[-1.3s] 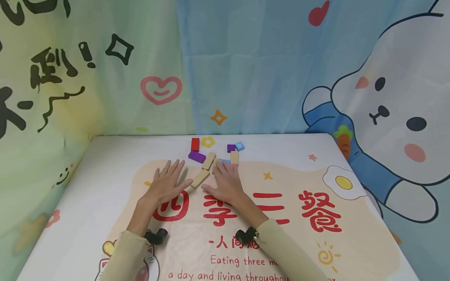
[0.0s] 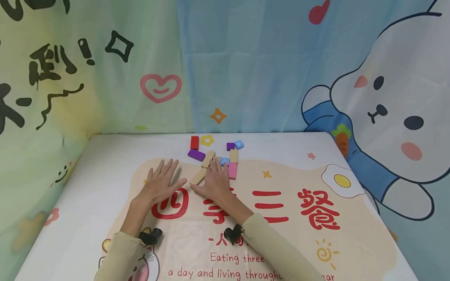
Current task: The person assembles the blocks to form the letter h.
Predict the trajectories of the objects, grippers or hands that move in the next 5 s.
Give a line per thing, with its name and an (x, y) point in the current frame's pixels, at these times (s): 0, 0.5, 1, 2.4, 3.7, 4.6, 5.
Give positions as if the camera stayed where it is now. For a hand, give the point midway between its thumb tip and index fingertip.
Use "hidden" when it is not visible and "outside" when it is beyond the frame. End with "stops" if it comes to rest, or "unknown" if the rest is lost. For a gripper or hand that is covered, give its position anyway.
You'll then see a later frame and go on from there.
long plain wooden block: (199, 176) (197, 180) (197, 197) (198, 214) stops
right hand: (206, 172) (203, 180) (203, 195) (204, 211) (216, 185) (215, 159) (215, 159)

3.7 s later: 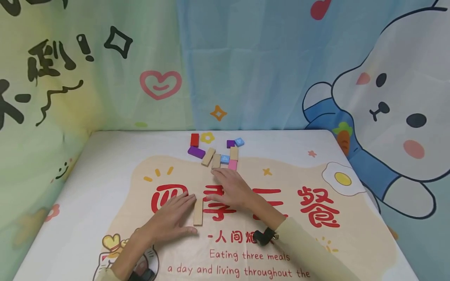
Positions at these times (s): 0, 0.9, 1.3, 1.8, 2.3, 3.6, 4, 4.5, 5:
medium plain wooden block: (208, 156) (208, 156) (208, 156) (206, 160) (202, 183) (199, 187) stops
right hand: (216, 183) (215, 157) (215, 156) (213, 160) (209, 182) (206, 185) stops

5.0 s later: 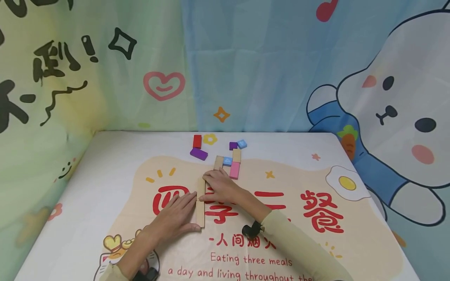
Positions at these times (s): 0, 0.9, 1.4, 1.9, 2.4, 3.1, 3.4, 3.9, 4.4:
right hand: (208, 187) (208, 187) (208, 187) (208, 186) (217, 173) (214, 165) (211, 160) (205, 157) (221, 162)

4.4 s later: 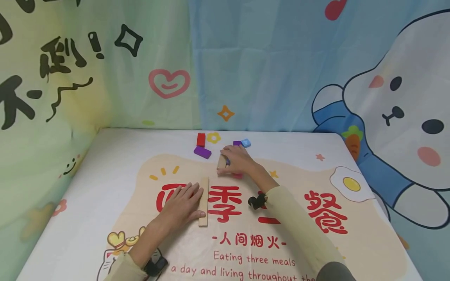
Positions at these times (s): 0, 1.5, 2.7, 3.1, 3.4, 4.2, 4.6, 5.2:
short plain wooden block: (221, 162) (210, 165) (206, 168) stops
right hand: (224, 161) (217, 164) (213, 167) stops

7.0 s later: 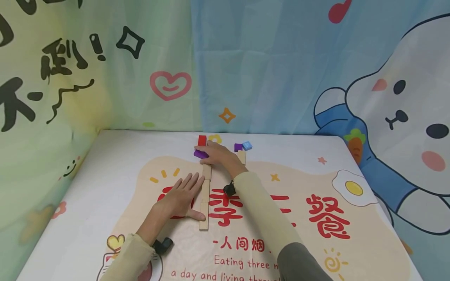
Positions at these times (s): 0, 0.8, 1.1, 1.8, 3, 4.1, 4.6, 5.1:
right hand: (204, 155) (212, 153) (213, 154) stops

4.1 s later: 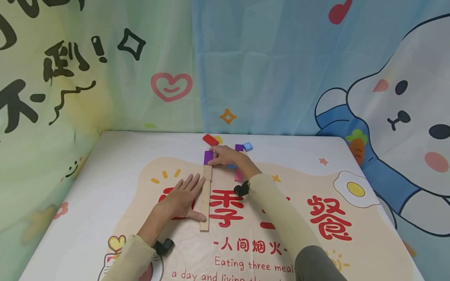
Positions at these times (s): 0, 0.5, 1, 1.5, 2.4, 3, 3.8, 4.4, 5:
right hand: (214, 157) (215, 157) (215, 157) (214, 157) (223, 153) (229, 160) (237, 162) (241, 170) (241, 173)

